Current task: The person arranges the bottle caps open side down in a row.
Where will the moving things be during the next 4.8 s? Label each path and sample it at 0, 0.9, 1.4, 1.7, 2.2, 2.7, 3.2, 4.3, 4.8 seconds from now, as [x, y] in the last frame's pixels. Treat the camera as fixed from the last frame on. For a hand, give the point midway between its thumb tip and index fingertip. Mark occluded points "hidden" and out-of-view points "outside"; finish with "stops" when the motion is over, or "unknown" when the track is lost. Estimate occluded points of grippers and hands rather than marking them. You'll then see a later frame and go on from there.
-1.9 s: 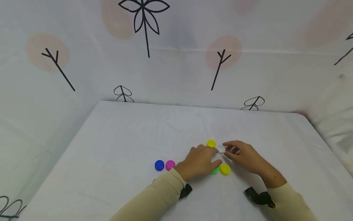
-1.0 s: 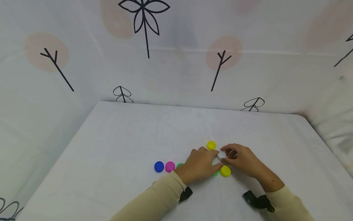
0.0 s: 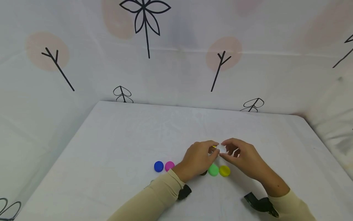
white bottle cap with blue logo: [222, 149] [221, 147] [221, 147] [220, 148] [221, 147] [222, 145] [223, 144] [225, 150] [231, 156]
left hand: [225, 148] [225, 146] [225, 149] [225, 149] [225, 148] [226, 146] [227, 147] [230, 152] [236, 158]
right hand: [227, 152] [227, 150] [227, 146] [226, 147] [226, 146] [227, 146] [228, 146] [230, 152] [237, 159]

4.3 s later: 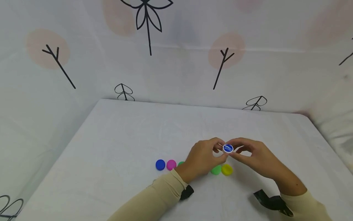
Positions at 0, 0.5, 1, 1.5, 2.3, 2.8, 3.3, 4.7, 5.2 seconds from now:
white bottle cap with blue logo: [228, 149] [234, 155] [240, 165] [239, 168] stops
yellow bottle cap: [214, 144] [214, 144] [214, 144] [214, 144] [214, 144] [214, 144] [214, 144] [212, 140] [211, 131]
left hand: [233, 151] [239, 158] [245, 167] [243, 172] [243, 170] [224, 144] [213, 140] [214, 142] [215, 133]
right hand: [233, 151] [240, 158] [246, 168] [244, 170] [244, 170] [235, 149] [221, 145] [218, 143] [217, 137]

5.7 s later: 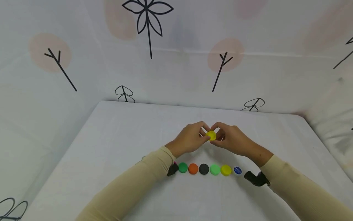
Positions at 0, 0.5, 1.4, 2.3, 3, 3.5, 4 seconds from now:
yellow bottle cap: [211, 136] [211, 138] [211, 137] [220, 140] [237, 154] [246, 161] [249, 166]
left hand: [215, 135] [215, 138] [215, 138] [224, 142] [242, 155] [249, 162] [252, 169]
right hand: [216, 139] [217, 136] [219, 139] [226, 143] [243, 156] [251, 163] [254, 169]

